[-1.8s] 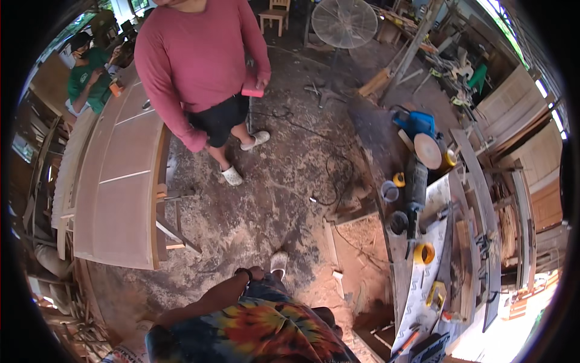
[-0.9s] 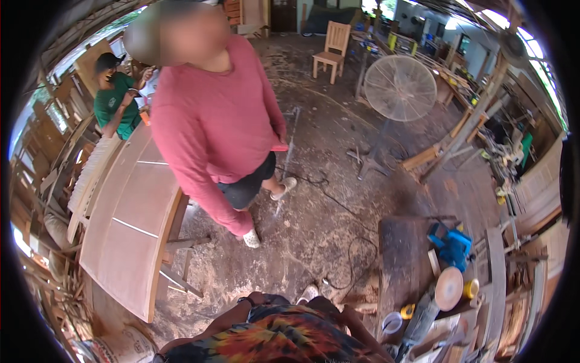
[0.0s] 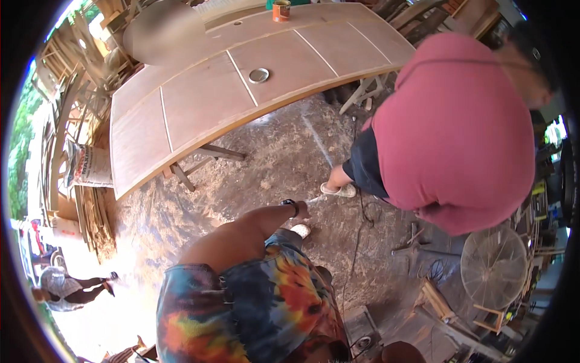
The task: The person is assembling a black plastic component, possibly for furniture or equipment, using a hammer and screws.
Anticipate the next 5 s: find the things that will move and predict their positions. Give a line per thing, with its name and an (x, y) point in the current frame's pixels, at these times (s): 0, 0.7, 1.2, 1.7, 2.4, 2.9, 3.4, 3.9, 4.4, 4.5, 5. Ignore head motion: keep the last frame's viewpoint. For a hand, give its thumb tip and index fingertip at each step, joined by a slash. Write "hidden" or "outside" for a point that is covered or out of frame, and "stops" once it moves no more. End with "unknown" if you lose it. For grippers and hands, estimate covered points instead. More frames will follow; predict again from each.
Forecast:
left hand: (306, 220)/(301, 217) (321, 200)/(323, 200) (386, 152)/(378, 152) (423, 97)/(419, 96) (446, 78)/(441, 78) (443, 74)/(439, 75) (451, 62)/(450, 63) (460, 59)/(457, 59) (465, 51)/(463, 51) (466, 47)/(464, 48) (467, 42)/(465, 44)
right hand: (349, 275)/(353, 237) (532, 249)/(528, 232) (465, 126)/(466, 122) (442, 174)/(438, 175) (474, 121)/(474, 122) (472, 102)/(469, 105) (472, 82)/(471, 87) (473, 85)/(471, 87) (475, 76)/(474, 78) (475, 72)/(474, 73) (469, 54)/(468, 56)

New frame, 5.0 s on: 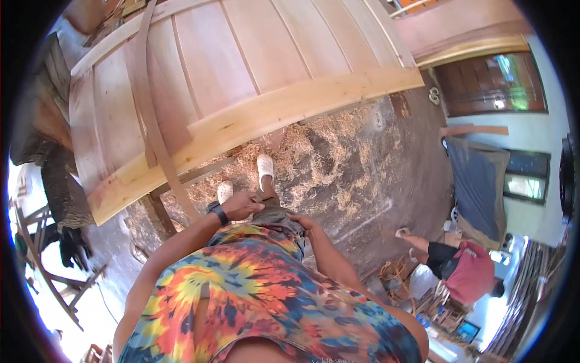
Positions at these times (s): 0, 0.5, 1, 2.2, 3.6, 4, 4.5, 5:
bunch of long thin brown strips: (152, 109) (152, 109) (149, 108) (209, 78) hidden hidden hidden hidden
left hand: (262, 206)/(258, 202) (305, 188)/(297, 178) (194, 120)/(180, 119) (207, 125)/(181, 94) (271, 280)/(272, 274) (243, 300)/(244, 296) (210, 338)/(215, 335) (155, 349)/(158, 344)
right hand: (286, 214)/(281, 217) (317, 168)/(309, 177) (307, 163)/(311, 161) (324, 166)/(311, 160) (211, 245)/(208, 242) (164, 302)/(164, 298) (147, 321)/(148, 317) (148, 349)/(148, 346)

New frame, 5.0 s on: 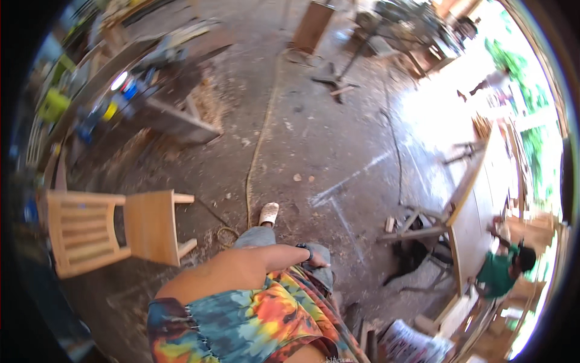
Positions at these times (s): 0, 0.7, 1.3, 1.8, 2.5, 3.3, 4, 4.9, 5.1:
thin pencil: hidden hidden hidden hidden hidden hidden (481, 67) (468, 47) (467, 46)
left hand: (325, 268)/(319, 262) (362, 200)/(359, 204) (403, 165)/(401, 168) (444, 136)/(440, 136) (458, 86)/(457, 87) (471, 77)/(470, 78) (473, 56)/(472, 54) (466, 49)/(462, 42) (466, 50)/(462, 42)
right hand: (332, 291)/(330, 287) (363, 218)/(354, 216) (409, 169)/(405, 176) (451, 136)/(448, 140) (481, 128)/(477, 126) (485, 89)/(484, 90) (482, 67)/(481, 67) (468, 46)/(468, 46) (467, 46)/(467, 47)

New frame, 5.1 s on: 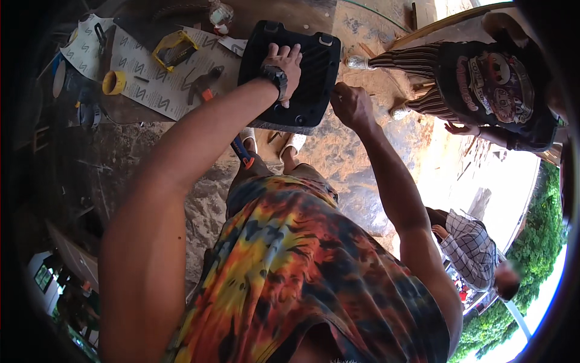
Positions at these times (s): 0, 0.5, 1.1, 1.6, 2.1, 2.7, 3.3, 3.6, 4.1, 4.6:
left hand: (282, 101)/(297, 53) (283, 103)/(297, 55) (285, 107)/(300, 57) (285, 106)/(299, 55) (284, 106)/(298, 53) (288, 106)/(302, 53) (287, 107)/(302, 53) (288, 107)/(300, 60) (289, 105)/(296, 67) (289, 110)/(302, 65)

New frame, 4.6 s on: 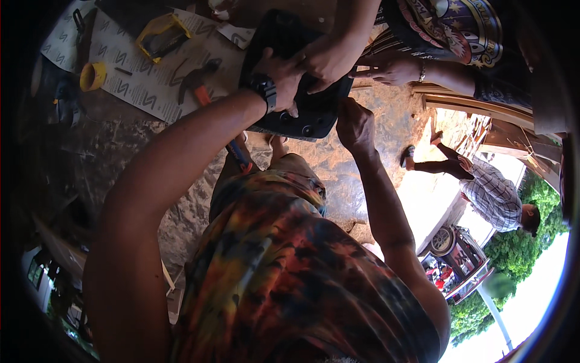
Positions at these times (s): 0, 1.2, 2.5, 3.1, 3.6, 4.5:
left hand: (289, 114)/(306, 66) (290, 112)/(312, 55) (290, 112)/(313, 54) (291, 113)/(311, 55) (291, 115)/(310, 61) (322, 78)/(314, 59)
right hand: (343, 105)/(340, 104) (357, 70)/(356, 70) (358, 75)/(355, 73) (357, 72)/(354, 72) (356, 71)/(352, 68) (346, 66)/(344, 58)

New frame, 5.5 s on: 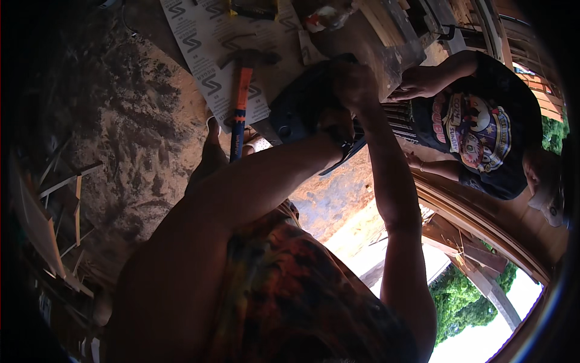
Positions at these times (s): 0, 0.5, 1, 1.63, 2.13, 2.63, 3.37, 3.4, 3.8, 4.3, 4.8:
black slotted plastic panel: (317, 107) (313, 108) (312, 97) (316, 91) (321, 94) (321, 97) (316, 108) (317, 108) (329, 105) stops
thin pencil: hidden hidden hidden hidden hidden hidden hidden hidden (385, 113) (360, 141) (347, 150)
left hand: (337, 148)/(345, 147) (317, 142)/(336, 145) (315, 132)/(334, 137) (335, 143)/(351, 145) (350, 99)/(348, 97) (346, 104)/(345, 91) (327, 107)/(342, 85) (324, 107)/(341, 86) (306, 127)/(349, 91) (306, 128)/(347, 94) (311, 129)/(351, 95)
right hand: (336, 74)/(334, 69) (325, 66)/(336, 68) (334, 58)/(331, 55) (328, 52)/(331, 52) (350, 57)/(348, 51) (317, 80)/(316, 75) (319, 72)/(318, 70) (330, 67)/(329, 65) (385, 117)/(385, 113) (361, 138)/(360, 135) (346, 149)/(344, 145)

